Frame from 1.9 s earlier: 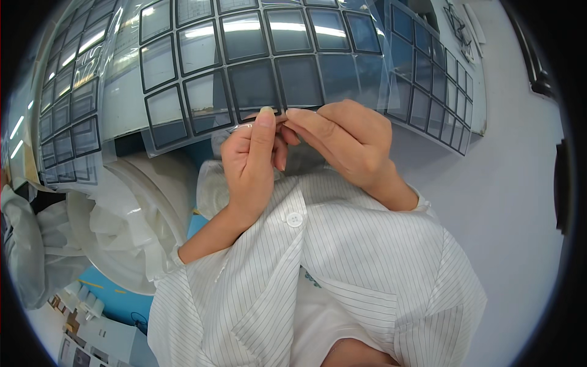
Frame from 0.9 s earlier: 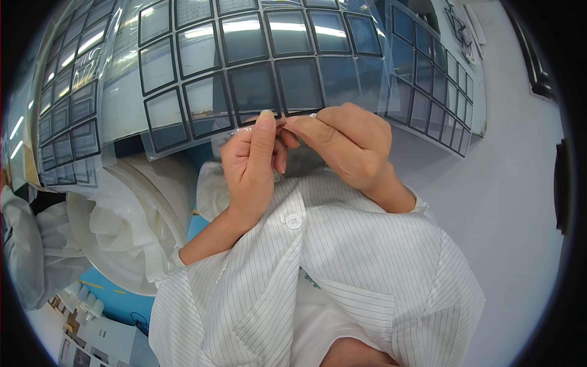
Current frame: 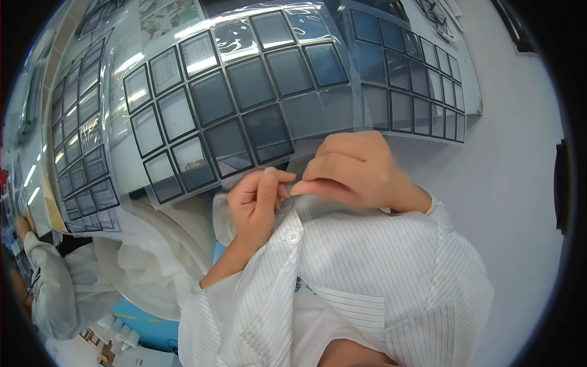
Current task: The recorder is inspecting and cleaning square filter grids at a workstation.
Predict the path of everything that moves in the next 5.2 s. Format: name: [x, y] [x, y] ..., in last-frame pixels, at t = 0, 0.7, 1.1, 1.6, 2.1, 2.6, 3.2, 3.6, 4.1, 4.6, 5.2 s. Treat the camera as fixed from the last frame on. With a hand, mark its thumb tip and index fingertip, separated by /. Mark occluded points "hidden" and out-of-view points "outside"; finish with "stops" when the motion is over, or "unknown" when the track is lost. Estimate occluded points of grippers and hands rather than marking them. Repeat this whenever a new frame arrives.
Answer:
left hand: [272, 174]/[289, 179] [217, 139]/[199, 111] [214, 151]/[201, 130] [237, 143]/[230, 123] [273, 128]/[280, 101] [273, 131]/[279, 106] [272, 127]/[279, 106] [288, 128]/[289, 99] [299, 118]/[315, 94] [306, 128]/[304, 114] [283, 132]/[281, 115]
right hand: [301, 194]/[315, 177] [317, 160]/[335, 151] [317, 159]/[335, 148] [314, 167]/[329, 153] [314, 171]/[330, 153] [316, 174]/[330, 155] [315, 173]/[329, 155] [315, 174]/[329, 156] [313, 174]/[328, 154] [313, 173]/[328, 155] [323, 179]/[337, 162]

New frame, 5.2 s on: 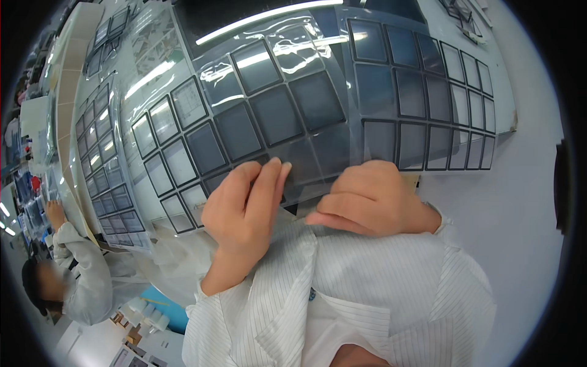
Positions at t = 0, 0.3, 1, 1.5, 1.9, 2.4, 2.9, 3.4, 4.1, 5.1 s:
white wiping cloth: hidden [344, 224] [321, 206] [381, 178] [290, 242] [296, 241] [289, 90] [265, 86] [271, 84] [203, 120]
left hand: [279, 172]/[273, 161] [333, 277]/[328, 210] [308, 229]/[310, 222] [261, 243]/[255, 231] [288, 266]/[297, 221] [296, 243]/[276, 234] [268, 173]/[271, 134] [263, 167]/[276, 143] [264, 172]/[277, 141] [266, 170]/[271, 152]
right hand: [316, 222]/[329, 206] [324, 255]/[329, 220] [329, 258]/[348, 234] [358, 166]/[377, 149] [336, 259]/[326, 242] [312, 261]/[314, 227] [316, 99]/[290, 89] [295, 109]/[266, 92] [306, 107]/[268, 89] [238, 130]/[201, 125]

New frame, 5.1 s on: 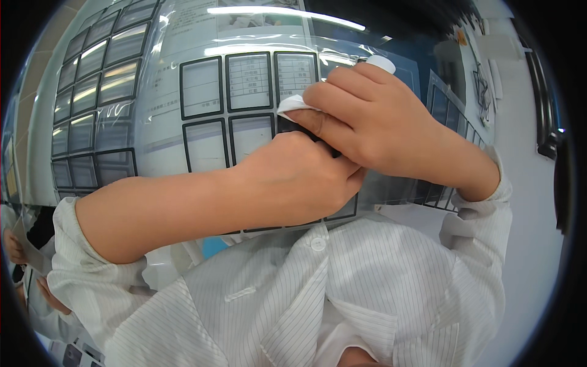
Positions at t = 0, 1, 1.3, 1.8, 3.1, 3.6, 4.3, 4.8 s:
white wiping cloth: [293, 105] [248, 103] [292, 112] [428, 160] [375, 156] [367, 156] [433, 200] [359, 152]
left hand: [333, 181]/[343, 166] [336, 172]/[355, 147] [336, 179]/[356, 156] [308, 82]/[363, 75] [302, 87]/[360, 84] [306, 90]/[366, 87] [294, 97]/[344, 87] [326, 122]/[374, 122]
right hand: [330, 134]/[295, 110] [287, 124]/[242, 108] [334, 126]/[286, 112] [441, 175]/[424, 156] [385, 186]/[376, 164] [373, 191]/[365, 166] [438, 211]/[432, 199] [360, 175]/[362, 164]

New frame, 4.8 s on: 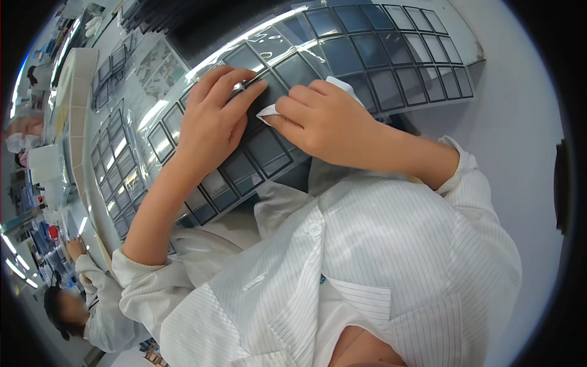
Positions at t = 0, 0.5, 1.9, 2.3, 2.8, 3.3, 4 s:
white wiping cloth: [270, 113] [283, 114] [290, 123] [304, 118] [286, 115] [283, 110] [288, 109]
left hand: [237, 111]/[261, 85] [239, 108]/[263, 87] [237, 113]/[258, 100] [247, 127]/[270, 108] [232, 114]/[253, 106] [234, 112]/[254, 104] [239, 117]/[254, 106]
right hand: [289, 128]/[280, 119] [310, 136]/[293, 122] [316, 133]/[291, 124] [337, 136]/[302, 120] [313, 132]/[284, 120] [303, 124]/[283, 115] [314, 122]/[285, 110]

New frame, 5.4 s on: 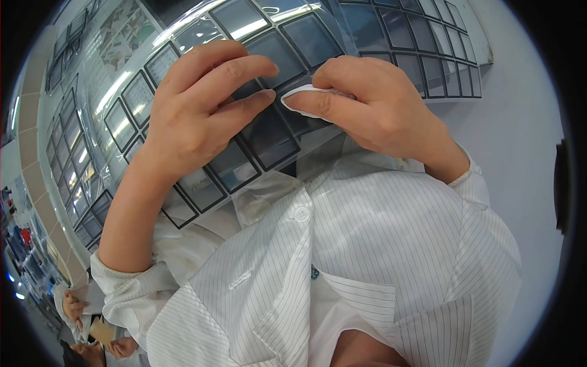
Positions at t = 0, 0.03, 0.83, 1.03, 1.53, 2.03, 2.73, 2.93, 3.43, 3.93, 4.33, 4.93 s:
white wiping cloth: [303, 95] [303, 94] [304, 95] [303, 94] [301, 93] [292, 86] [298, 82] [297, 83] [297, 95] [347, 144] [376, 121] [353, 90]
left hand: [235, 102]/[268, 90] [236, 102]/[269, 90] [233, 100]/[271, 89] [234, 101]/[269, 89] [220, 93]/[252, 90] [206, 80]/[230, 81] [210, 79]/[238, 81] [213, 80]/[238, 82] [205, 66]/[247, 56] [156, 46]/[167, 44] [165, 41]/[175, 40] [177, 137]/[147, 90]

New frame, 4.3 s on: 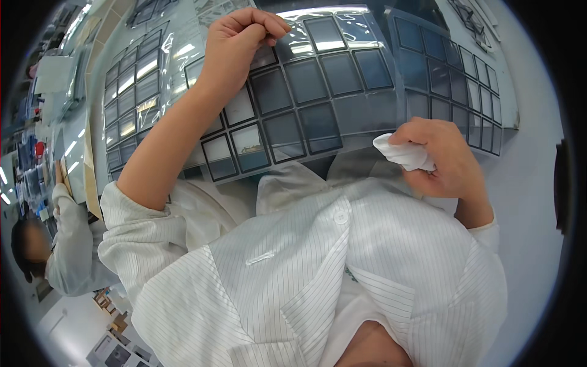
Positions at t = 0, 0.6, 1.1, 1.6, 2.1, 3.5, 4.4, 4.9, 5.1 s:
clear sheet with black square frames: [288, 86] [288, 86] [288, 86] [315, 79] [298, 85] [433, 93] [435, 89] stops
clear sheet with black square frames: [449, 83] [449, 83] [449, 83] [449, 83] [449, 83] [449, 83] [449, 83] [440, 95] [439, 92]
white wiping cloth: [404, 153] [392, 121] [417, 14] outside outside stops
left hand: [261, 29]/[271, 31] [256, 99]/[239, 58] [292, 213]/[296, 194] [174, 157]/[210, 149] [174, 128]/[180, 136] [406, 69]/[376, 81] [415, 77]/[394, 77] [394, 137]/[396, 145] [385, 118]/[405, 136]
right hand: [411, 163]/[393, 139] [417, 138]/[390, 126] [420, 25]/[402, 1] unknown

